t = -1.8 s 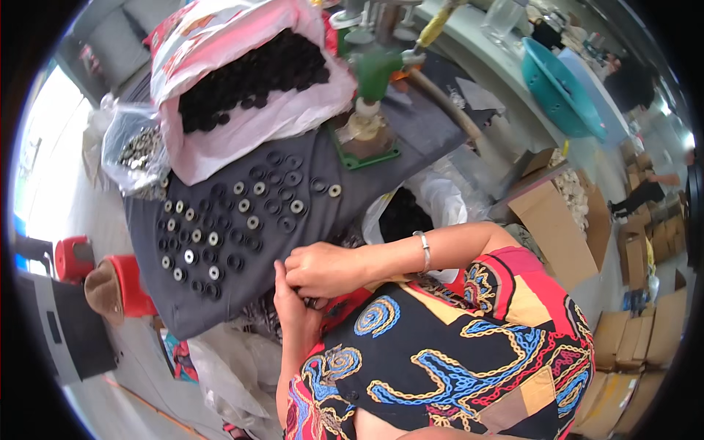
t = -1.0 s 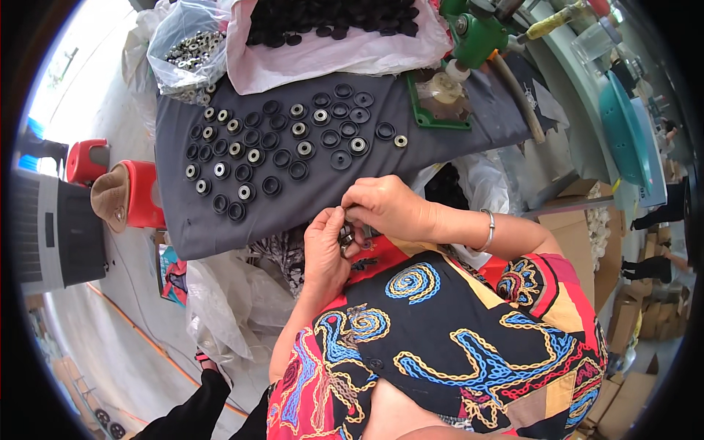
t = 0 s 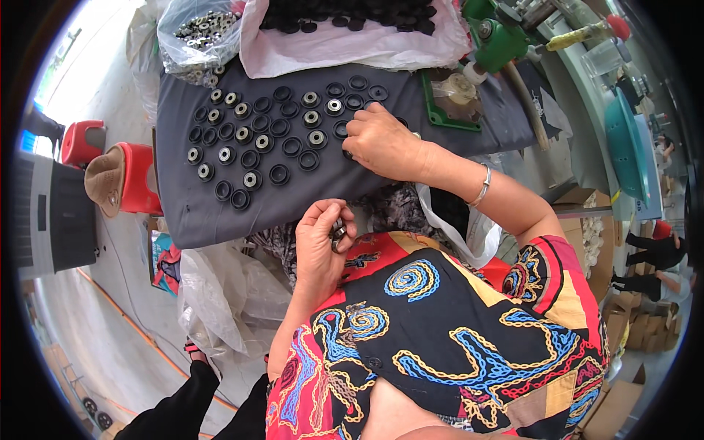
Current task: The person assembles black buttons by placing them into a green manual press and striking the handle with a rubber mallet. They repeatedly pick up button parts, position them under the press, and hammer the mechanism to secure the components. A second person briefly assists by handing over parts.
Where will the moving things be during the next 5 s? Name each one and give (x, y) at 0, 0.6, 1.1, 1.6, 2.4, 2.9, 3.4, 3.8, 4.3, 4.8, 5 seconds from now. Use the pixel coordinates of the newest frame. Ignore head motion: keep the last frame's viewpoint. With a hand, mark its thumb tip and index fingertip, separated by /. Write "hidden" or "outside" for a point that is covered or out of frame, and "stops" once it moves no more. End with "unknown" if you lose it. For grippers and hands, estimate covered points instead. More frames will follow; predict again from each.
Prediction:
handful of small metal bearings: (338, 231) (338, 230) (332, 233) (341, 234) (343, 227) (337, 228) (342, 224) (353, 240) (353, 215) (349, 232) (347, 231)
small silver bearing: hidden hidden hidden hidden hidden hidden hidden hidden hidden (404, 109) (387, 90)
left hand: (332, 204)/(341, 203) (330, 203)/(342, 205) (302, 194)/(331, 195) (313, 191)/(344, 193) (330, 197)/(351, 199) (321, 199)/(343, 201) (311, 190)/(344, 192) (335, 191)/(359, 201) (355, 182)/(362, 191) (347, 203)/(357, 203) unknown
right hand: (358, 154)/(360, 153) (356, 155)/(356, 155) (342, 224)/(337, 211) (343, 224)/(341, 212) (411, 157)/(408, 146) (377, 110)/(369, 100) (364, 150)/(369, 147) (361, 231)/(357, 220) (361, 199)/(360, 183) (393, 118)/(389, 106) (382, 98)/(377, 90)

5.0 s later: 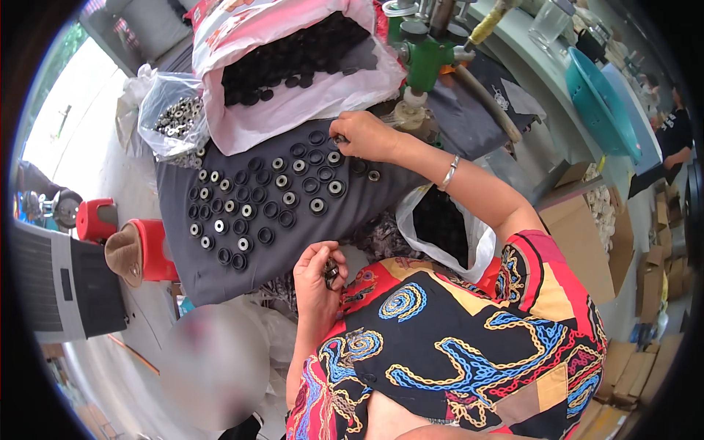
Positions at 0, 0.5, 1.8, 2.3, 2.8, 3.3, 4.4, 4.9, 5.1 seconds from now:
handful of small metal bearings: (333, 274) (329, 274) (326, 281) (333, 274) (352, 275) (363, 276) (409, 268) stops
right hand: (342, 146)/(337, 138) (343, 143)/(338, 139) (350, 173)/(356, 159) (357, 167)/(354, 160) (457, 103)/(460, 98) (466, 106)/(473, 99) (475, 111)/(478, 107) stops

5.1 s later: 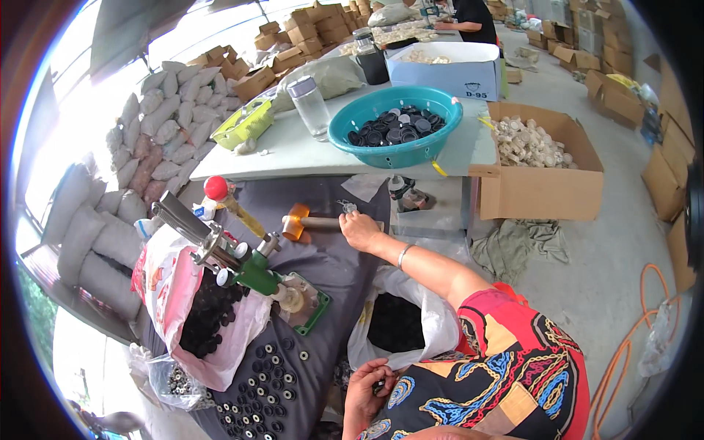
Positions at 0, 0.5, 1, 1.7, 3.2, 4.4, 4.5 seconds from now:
orange-headed rubber mallet: (321, 223) (321, 223) (321, 223) (321, 223) (320, 229) (328, 270) (325, 274)
handful of small metal bearings: (378, 386) (373, 387) (328, 383) (376, 388) (366, 392) (355, 400) (357, 400)
left hand: (382, 369)/(385, 361) (374, 370)/(375, 360) (322, 367)/(315, 346) (376, 369)/(378, 358) (365, 377)/(365, 366) (348, 386)/(349, 376) (349, 386)/(349, 376)
right hand: (349, 229)/(347, 219) (349, 228)/(348, 220) (348, 229)/(347, 221) (349, 228)/(348, 220) (338, 240)/(342, 232) (355, 291)/(340, 264) (352, 293)/(336, 265)

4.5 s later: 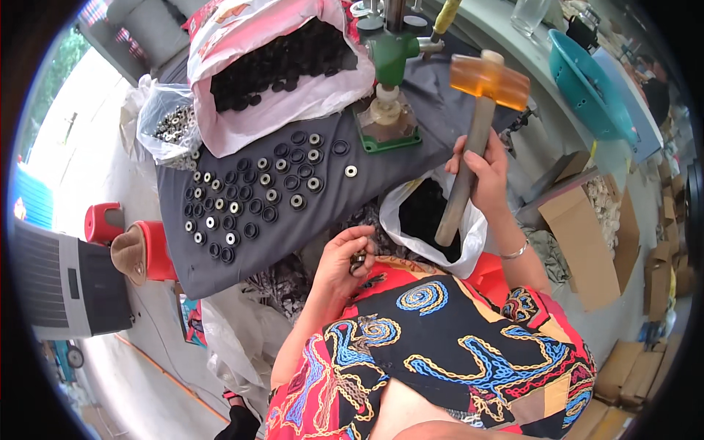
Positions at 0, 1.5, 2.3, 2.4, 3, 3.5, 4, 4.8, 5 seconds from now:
orange-headed rubber mallet: (482, 119) (449, 99) (461, 109) (461, 109) (461, 109) (461, 109) (460, 106) (458, 145) (425, 143)
handful of small metal bearings: (359, 260) (346, 262) (342, 271) (343, 269) (347, 256) (333, 261) (329, 265) (330, 282) (325, 281)
small silver bearing: (351, 170) (351, 170) (351, 170) (351, 170) (349, 204) hidden hidden hidden hidden
left hand: (365, 239)/(372, 229) (351, 241)/(356, 235) (345, 250)/(352, 241) (344, 250)/(351, 241) (335, 230)/(352, 228) (328, 234)/(337, 241) (323, 239)/(332, 247) (328, 265)/(333, 271) (328, 278)/(332, 284)
right hand: (464, 157)/(468, 122) (440, 110)/(449, 107) (345, 144)/(342, 135) (346, 150)/(344, 140) (351, 208)/(349, 200) (456, 113)/(469, 109) (449, 112)/(454, 111) (444, 165)/(447, 144) (419, 169)/(421, 129)

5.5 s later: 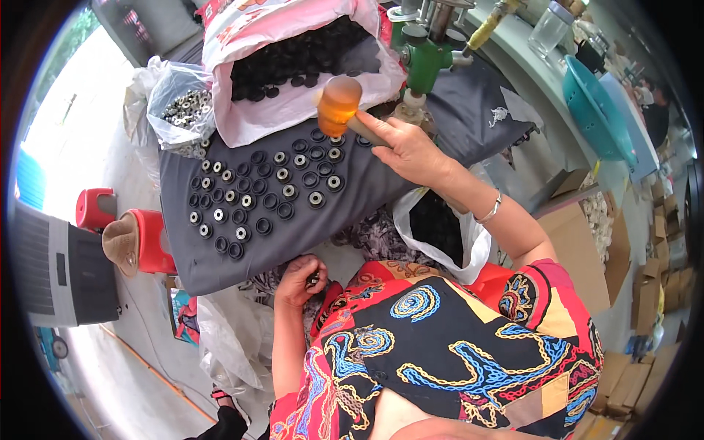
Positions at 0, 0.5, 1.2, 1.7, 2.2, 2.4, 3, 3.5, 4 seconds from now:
orange-headed rubber mallet: (365, 129) (360, 136) (365, 150) (411, 170) (482, 170) (490, 173) (428, 178) (430, 162) (361, 177)
handful of small metal bearings: (313, 278) (320, 276) (320, 277) (318, 276) (367, 255) (374, 258) (382, 274) (348, 272) (321, 276)
left hand: (314, 258)/(320, 266) (322, 259)/(329, 267) (321, 263)/(325, 269) (329, 262)/(329, 268) (392, 227)/(380, 171) (405, 232)/(370, 160) (407, 257)/(415, 233) (360, 256)/(366, 245) (329, 261)/(338, 254)
right hand: (382, 152)/(363, 112) (374, 153)/(354, 119) (383, 170)/(358, 143) (397, 198)/(399, 153) (451, 214)/(439, 158) (460, 221)/(441, 154) (419, 199)/(408, 156) (424, 185)/(416, 146) (378, 196)/(362, 160)

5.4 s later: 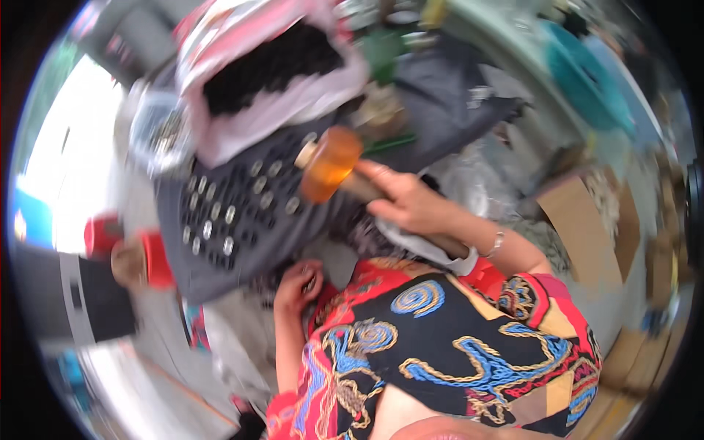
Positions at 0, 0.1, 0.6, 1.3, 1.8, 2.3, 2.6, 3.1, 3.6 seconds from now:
orange-headed rubber mallet: (360, 186) (346, 199) (309, 203) (342, 169) (408, 172) (385, 191) (391, 165) (338, 168) (277, 197)
handful of small metal bearings: (309, 285) (309, 293) (311, 292) (303, 289) (327, 270) (325, 275) (321, 268) (296, 291) (300, 296)
left hand: (309, 273)/(316, 267) (310, 276)/(319, 270) (311, 279)/(320, 281) (299, 264)/(303, 270) (338, 233)/(331, 194) (330, 240)/(318, 196) (334, 237)/(314, 195) (296, 268)/(306, 268) (297, 281)/(309, 276)
right hand: (368, 207)/(351, 163) (361, 216)/(337, 174) (334, 225)/(299, 194) (360, 215)/(348, 173) (402, 227)/(374, 159) (383, 234)/(360, 159) (392, 211)/(362, 147) (348, 184)/(331, 148) (301, 205)/(271, 177)

